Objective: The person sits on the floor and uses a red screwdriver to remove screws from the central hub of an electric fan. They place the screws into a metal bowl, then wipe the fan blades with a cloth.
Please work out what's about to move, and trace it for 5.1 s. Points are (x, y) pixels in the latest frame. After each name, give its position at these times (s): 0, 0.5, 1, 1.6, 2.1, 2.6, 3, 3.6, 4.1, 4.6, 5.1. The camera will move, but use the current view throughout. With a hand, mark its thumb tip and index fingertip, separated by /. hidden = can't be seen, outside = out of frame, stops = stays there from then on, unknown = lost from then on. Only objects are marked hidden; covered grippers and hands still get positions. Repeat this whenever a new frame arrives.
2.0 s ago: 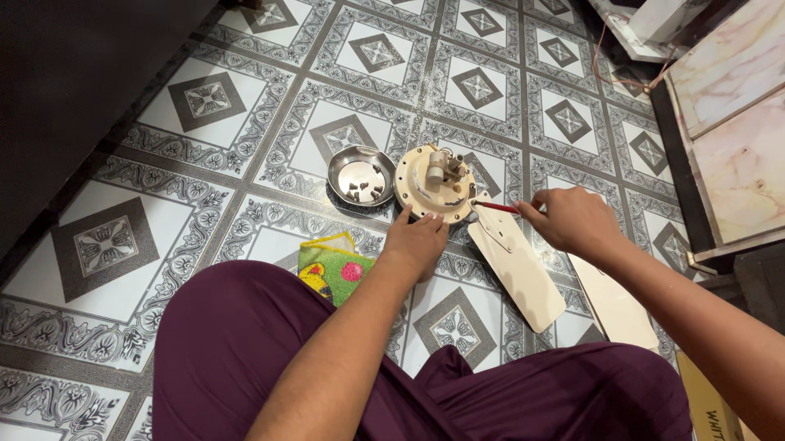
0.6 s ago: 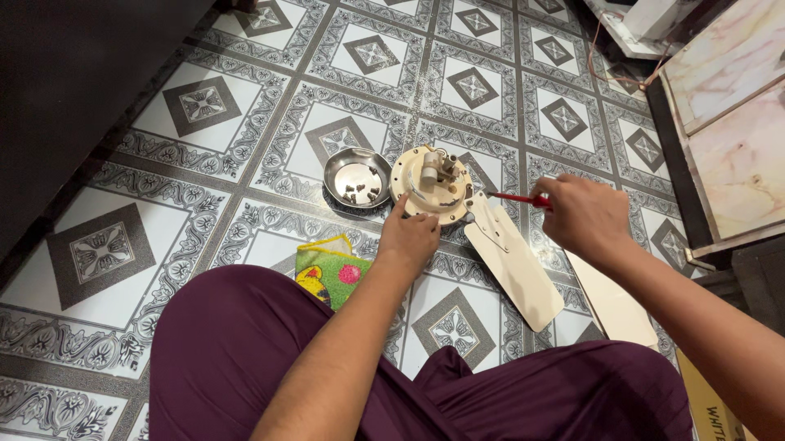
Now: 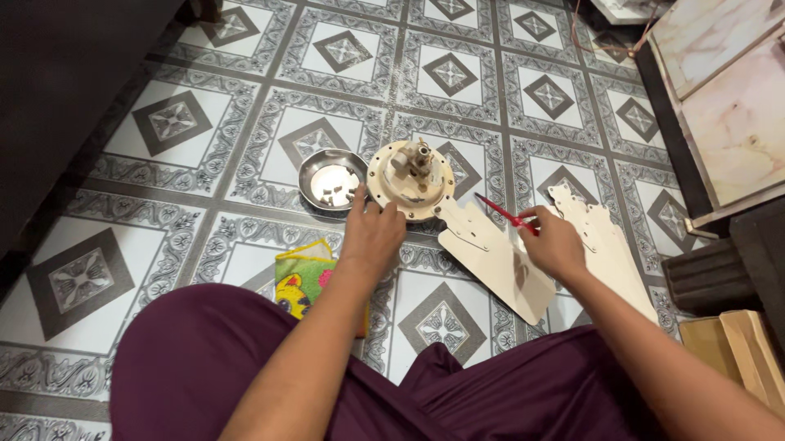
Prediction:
red screwdriver: (510, 218) (488, 208) (528, 202) stops
cream fan blade: (495, 260) (495, 260) (491, 258) (575, 242) (596, 253) stops
small metal screw: hidden hidden hidden (477, 257) (477, 257) (477, 257) (476, 258) (495, 235) (463, 207) hidden hidden
left hand: (390, 229)/(392, 221) (398, 228)/(415, 201) (413, 227)/(429, 209) (439, 245)/(455, 232) (465, 253)/(477, 238) (479, 272)/(484, 242) (470, 262)/(472, 261) (487, 231)/(488, 234) (459, 205)/(459, 206) (350, 192)/(355, 180) (311, 183)/(312, 171)
right hand: (523, 228)/(523, 217) (493, 216)/(489, 208) (459, 271)/(472, 204) (540, 236)/(560, 193) (540, 239)/(567, 206) (537, 231)/(554, 203) (526, 237)/(525, 218) (502, 244)/(501, 227) (472, 209)/(462, 208) (380, 173)/(378, 170) (338, 162)/(344, 166)

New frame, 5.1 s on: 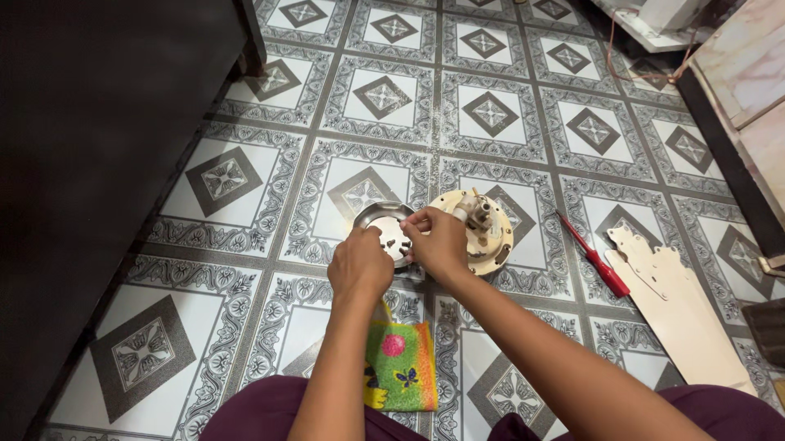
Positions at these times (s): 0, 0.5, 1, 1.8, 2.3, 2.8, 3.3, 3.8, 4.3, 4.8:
round cream fan motor hub: (475, 230) (475, 230) (475, 230) (475, 230) (475, 230) (480, 231) (477, 236) (501, 248) (519, 251) (519, 251)
left hand: (378, 249)/(376, 234) (375, 276)/(361, 255) (367, 288)/(360, 259) (411, 286)/(411, 253) (478, 302)/(489, 264) (468, 294)/(471, 240) (468, 298)/(466, 242) (472, 322)/(492, 260) (457, 318)/(477, 278) (455, 317)/(474, 279)
right hand: (403, 224)/(407, 226) (422, 233)/(420, 225) (464, 264)/(457, 251) (500, 267)/(489, 261) (542, 266)/(531, 260) (515, 249)/(512, 241) (499, 260)/(499, 261) (528, 268)/(526, 268) (547, 287)/(545, 267) (556, 274)/(556, 254)

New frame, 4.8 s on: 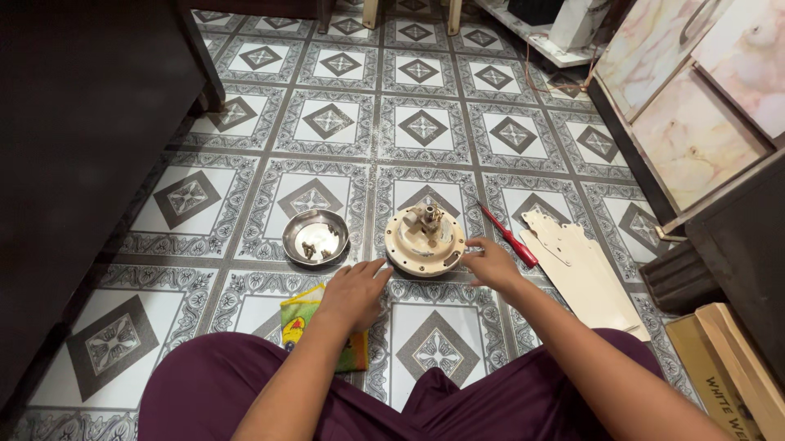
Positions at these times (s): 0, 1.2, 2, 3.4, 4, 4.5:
red screwdriver: (509, 236) (483, 245) (493, 226) stops
round cream fan motor hub: (424, 239) (424, 239) (418, 236) (397, 234) stops
green and yellow cartoon cloth: (309, 321) (309, 321) (309, 321) (288, 342) (396, 331) (424, 283)
left hand: (372, 301)/(388, 267) (412, 285)/(395, 233) (392, 260)/(384, 240) (327, 337)/(344, 310) (418, 285)/(419, 278) (420, 220)/(420, 234)
right hand: (462, 260)/(467, 244) (483, 274)/(484, 256) (452, 251)/(456, 239) (462, 295)/(451, 282) (427, 305)/(426, 284) (465, 246)/(466, 256)

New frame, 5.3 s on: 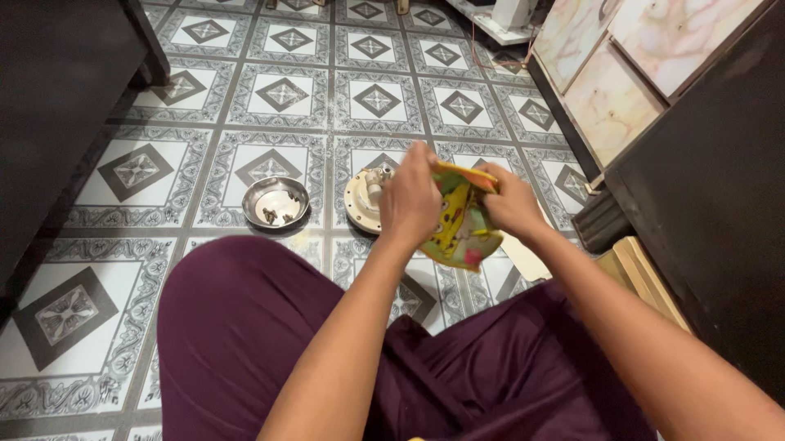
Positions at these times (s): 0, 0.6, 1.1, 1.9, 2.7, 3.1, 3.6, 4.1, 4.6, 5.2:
round cream fan motor hub: (372, 198) (372, 198) (372, 198) (393, 193) (399, 201) (402, 219) (403, 228) (406, 219) (407, 215) (384, 171)
green and yellow cartoon cloth: (461, 217) (471, 236) (422, 249) (434, 228) (416, 197) (427, 247) (429, 245) (463, 243) (501, 250) (501, 247)
left hand: (431, 162)/(428, 164) (447, 233)/(446, 212) (443, 227)/(433, 228) (392, 233)/(358, 199) (403, 249)/(370, 188) (403, 257)/(384, 195) (401, 270)/(377, 203) (396, 242)/(376, 207) (426, 251)/(383, 200) (405, 199)/(358, 162)
right hand: (489, 194)/(474, 174) (492, 233)/(476, 224) (470, 251)/(465, 219) (458, 210)/(458, 220) (422, 190)/(413, 179) (428, 232)/(433, 229) (427, 250)/(437, 216) (471, 234)/(459, 223) (507, 237)/(501, 227) (508, 240)/(501, 231)

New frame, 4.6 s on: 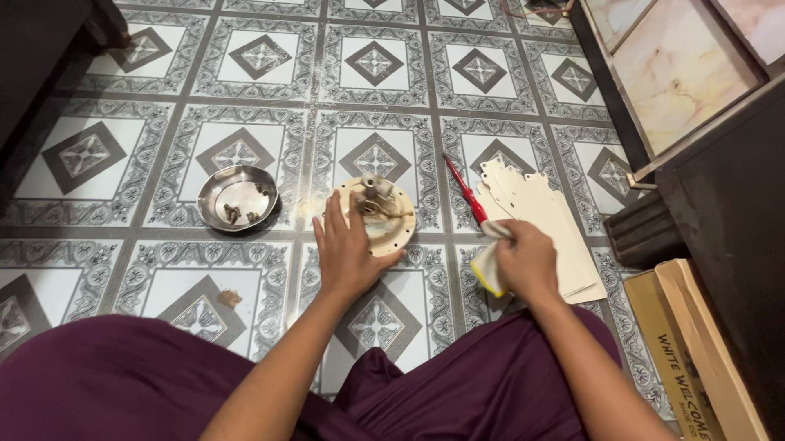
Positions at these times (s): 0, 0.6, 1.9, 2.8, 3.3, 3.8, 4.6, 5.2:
red screwdriver: (467, 194) (467, 194) (390, 213) (176, 234) (186, 232) (197, 229) stops
round cream fan motor hub: (374, 216) (355, 153) (343, 146) stops
green and yellow cartoon cloth: (492, 262) (491, 260) (459, 268) (344, 270) (376, 284) (517, 249) (520, 248) (473, 253)
cream fan blade: (540, 225) (540, 225) (540, 225) (540, 225) (540, 225) (540, 225) (522, 229) (450, 236)
left hand: (403, 255)/(348, 194) (386, 185)/(325, 141) (371, 248)/(378, 218) (204, 245)/(184, 244) (209, 213)/(195, 205) (305, 224)/(319, 201) (325, 230)/(332, 200) (341, 222)/(341, 204)
right hand: (507, 238)/(500, 223) (510, 239)/(503, 225) (461, 243)/(453, 227) (348, 245)/(334, 230) (367, 259)/(364, 245) (521, 233)/(531, 202) (504, 246)/(544, 233) (477, 236)/(483, 233)

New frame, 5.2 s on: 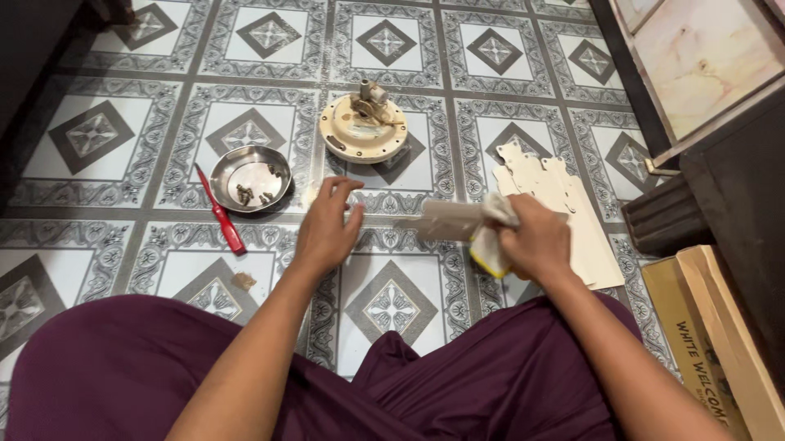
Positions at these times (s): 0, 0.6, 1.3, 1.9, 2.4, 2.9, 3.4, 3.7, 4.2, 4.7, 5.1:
green and yellow cartoon cloth: (493, 238) (452, 241) (385, 260) (370, 234) (370, 235) (370, 231) (369, 229) (443, 195) (418, 198) (417, 197) (380, 220)
cream fan blade: (472, 220) (417, 239) (411, 226) (402, 208) (398, 211) (398, 207) (400, 207) (392, 212) (383, 211) (382, 214) (395, 208)
left hand: (360, 206)/(360, 187) (362, 245)/(365, 221) (374, 258)/(365, 215) (364, 250)/(352, 205) stops
right hand: (498, 220)/(504, 217) (457, 211)/(481, 194) (387, 266)/(388, 224) (376, 240)/(374, 202) (376, 241)/(376, 205) (380, 231)/(385, 195) (376, 234)/(381, 197) (440, 195)/(458, 167) (413, 196)/(427, 167) (416, 194)/(434, 165) (377, 216)/(383, 183)

